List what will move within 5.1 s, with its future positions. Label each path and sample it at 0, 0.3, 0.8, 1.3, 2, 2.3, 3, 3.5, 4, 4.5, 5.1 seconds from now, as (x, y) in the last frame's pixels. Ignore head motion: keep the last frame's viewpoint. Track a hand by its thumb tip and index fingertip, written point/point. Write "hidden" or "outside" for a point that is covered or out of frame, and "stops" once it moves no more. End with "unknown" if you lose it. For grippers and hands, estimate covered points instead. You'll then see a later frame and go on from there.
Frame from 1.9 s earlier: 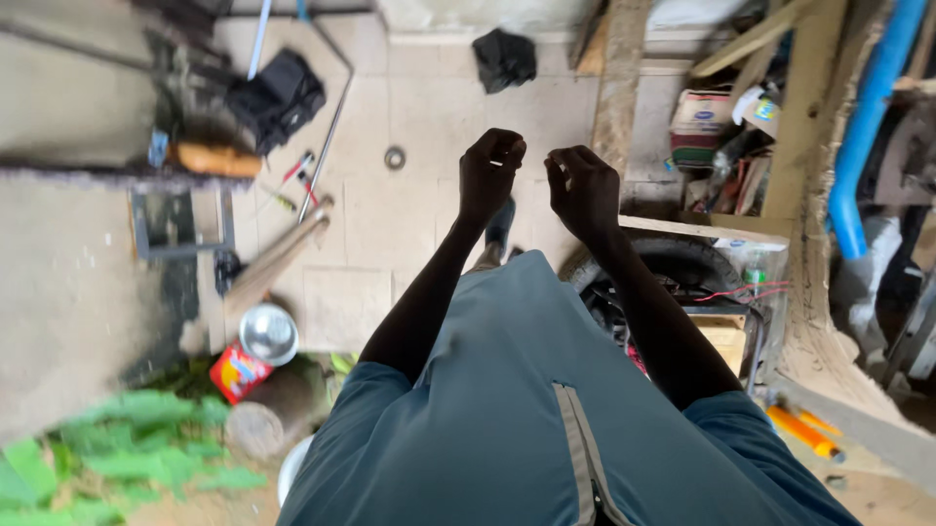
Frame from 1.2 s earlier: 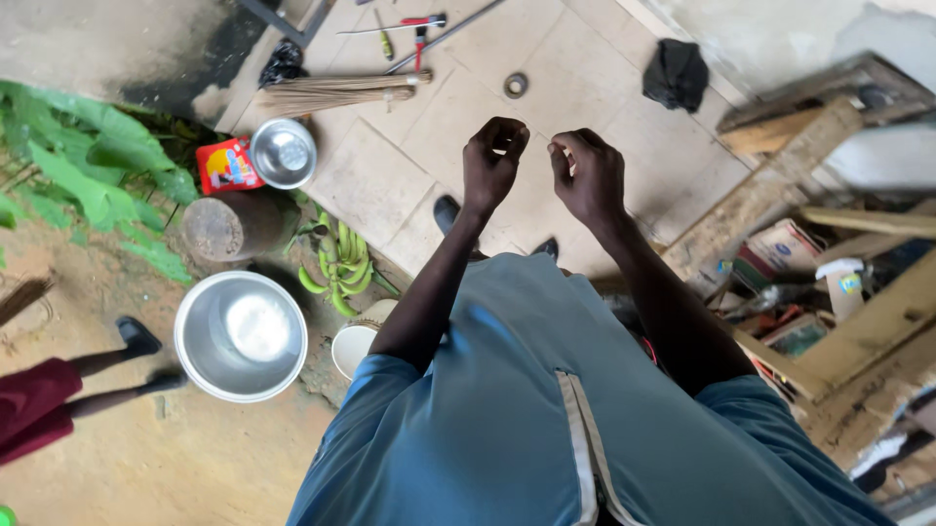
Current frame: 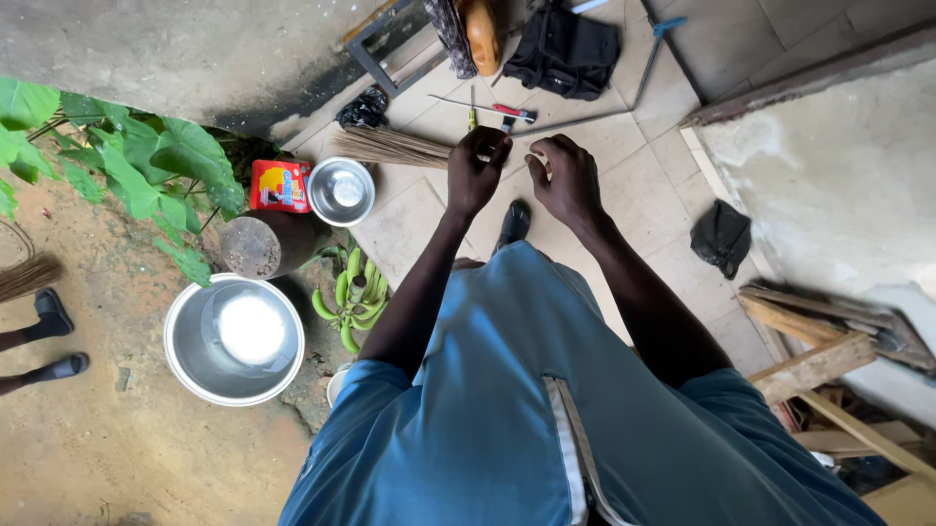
folded purple plaid umbrella: (449, 29) (449, 29) (449, 29) outside (438, 9) (444, 21) (512, 121) (560, 253) (608, 351) (673, 396) (723, 438)
left hand: (508, 139)/(503, 138) (496, 94)/(489, 95) (409, 10)/outside outside outside (389, 1)/outside (492, 122)/(499, 95) (551, 281)/(572, 261) (587, 376)/(623, 372) (683, 440)/(699, 438) outside
right hand: (531, 158)/(535, 148) (518, 112)/(523, 105) (428, 15)/(433, 9) outside outside outside (486, 104)/(498, 89) (547, 275)/(578, 270) (623, 400)/(652, 411) (705, 466)/(724, 482) (685, 460)/(715, 503)

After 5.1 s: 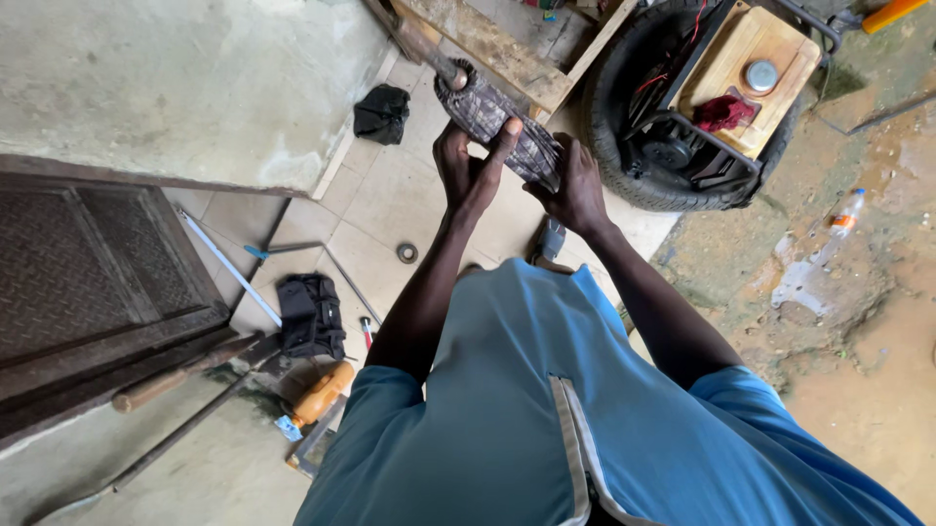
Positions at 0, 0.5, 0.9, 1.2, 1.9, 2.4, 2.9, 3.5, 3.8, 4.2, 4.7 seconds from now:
folded purple plaid umbrella: (505, 129) (561, 53) outside outside outside outside outside outside outside outside outside
left hand: (516, 124)/(500, 120) (579, 21)/(557, 19) outside outside outside outside outside outside outside outside outside
right hand: (526, 188)/(559, 135) (576, 123)/(607, 82) (593, 54)/(619, 15) outside outside outside outside outside outside outside outside

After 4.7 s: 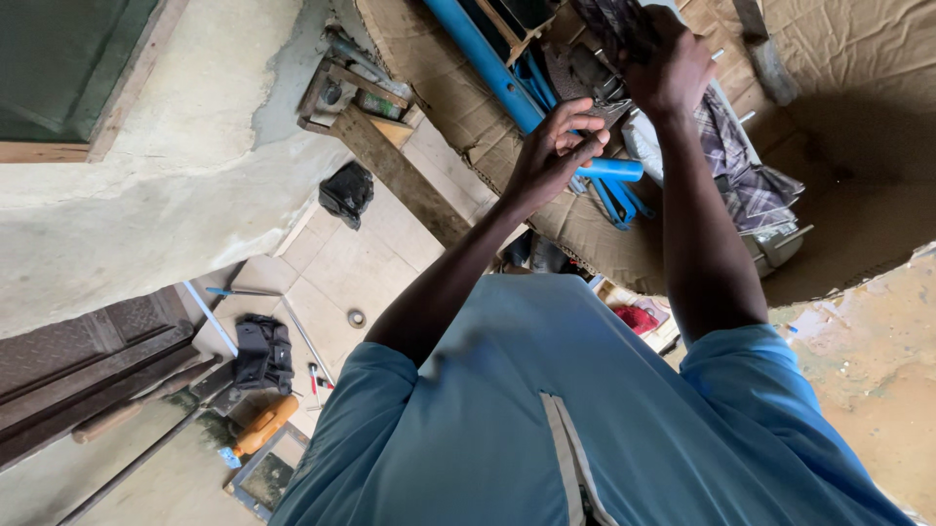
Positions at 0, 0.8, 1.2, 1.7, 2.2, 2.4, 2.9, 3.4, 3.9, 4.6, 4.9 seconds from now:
folded purple plaid umbrella: (658, 66) (648, 70) (657, 75) (656, 88) (656, 88) (656, 88) (656, 88) hidden hidden hidden hidden
left hand: (603, 139)/(589, 101) (590, 132)/(577, 100) (613, 145)/(601, 110) (583, 153)/(576, 124) (554, 177)/(550, 143) (505, 181)/(499, 151) (393, 256)/(387, 231) (340, 414)/(332, 400) (317, 514)/(314, 502) outside/(244, 522) outside
right hand: (626, 53)/(647, 11) (623, 81)/(652, 46) (670, 116)/(681, 72) (615, 155)/(630, 135) (591, 173)/(599, 158) (537, 183)/(540, 172) (418, 250)/(411, 245) (358, 418)/(345, 418) (331, 509)/(317, 513) (247, 522)/outside outside

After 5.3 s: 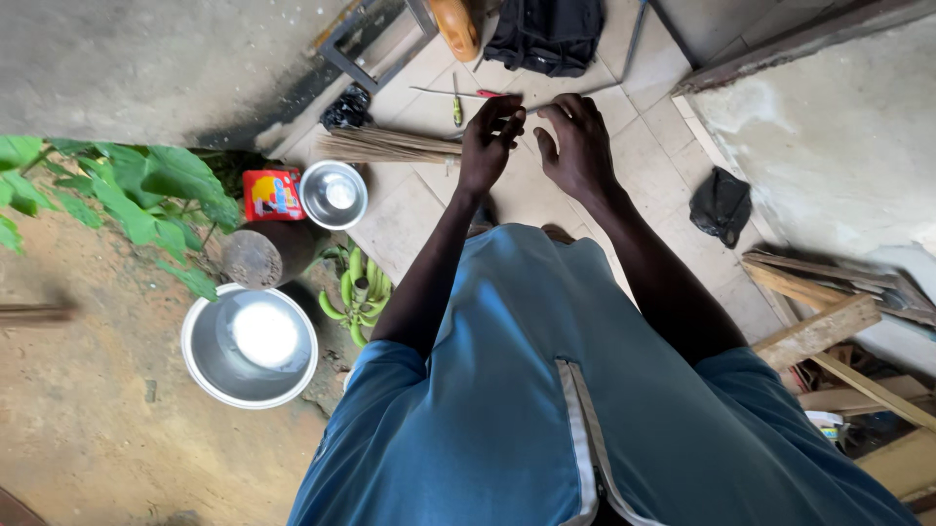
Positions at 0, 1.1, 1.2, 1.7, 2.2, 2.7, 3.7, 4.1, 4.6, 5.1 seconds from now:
metal shovel: outside outside outside outside outside outside outside outside (548, 91) (575, 202)
left hand: (521, 114)/(520, 100) outside outside outside outside outside outside outside (536, 66)/(555, 84) (582, 185)/(576, 199)
right hand: (542, 134)/(542, 116) outside outside outside outside outside outside outside outside/(556, 55) (684, 226)/(625, 242)

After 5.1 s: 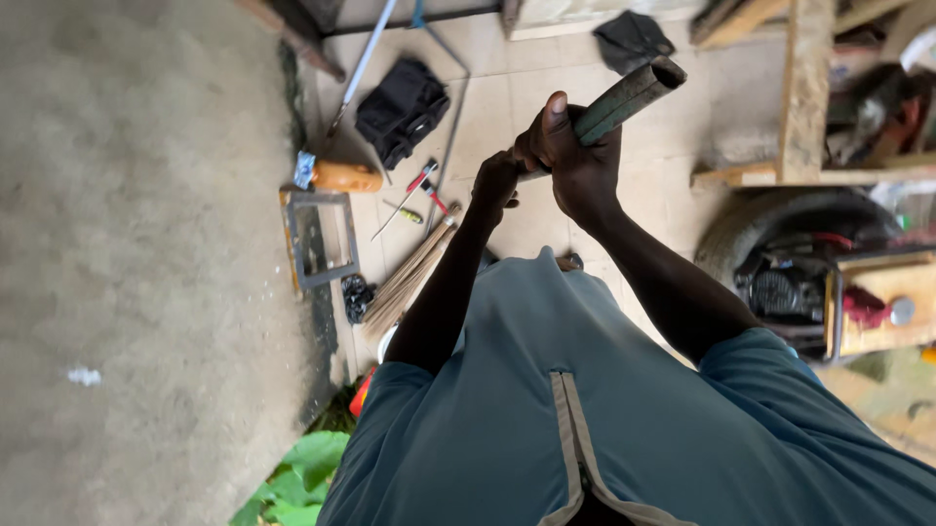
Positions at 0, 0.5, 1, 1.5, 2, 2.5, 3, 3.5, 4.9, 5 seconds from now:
metal shovel: (526, 168) (745, 219) (885, 226) outside outside outside outside outside outside outside
left hand: (514, 155)/(524, 166) (676, 225)/(677, 206) (849, 241)/(839, 226) outside outside outside outside outside outside outside
right hand: (559, 97)/(551, 150) (834, 175)/(776, 214) outside/(916, 228) (844, 234)/(870, 226) outside outside outside outside outside outside

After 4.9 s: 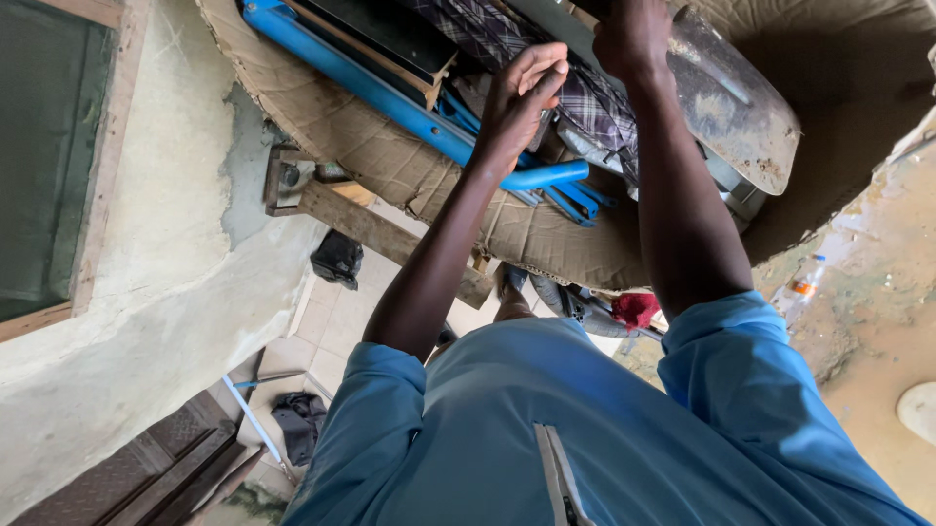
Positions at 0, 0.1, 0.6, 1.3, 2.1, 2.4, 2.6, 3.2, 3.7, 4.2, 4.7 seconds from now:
metal shovel: (607, 18) (600, 13) outside (660, 104) (660, 104) (660, 104) (660, 104) hidden hidden hidden hidden
left hand: (563, 65)/(564, 46) (561, 62)/(564, 44) (560, 47)/(564, 36) (567, 60)/(567, 50) (480, 200)/(476, 183) (428, 254)/(426, 234) (392, 286)/(386, 267) (359, 371)/(352, 356) (383, 429)/(376, 419) outside outside
right hand: (605, 23)/(609, 6) (602, 24)/(607, 7) (605, 13)/outside (584, 29)/outside (502, 203)/(499, 189) (440, 270)/(429, 254) (398, 320)/(382, 305) (369, 400)/(356, 392) (400, 442)/(389, 438) outside outside

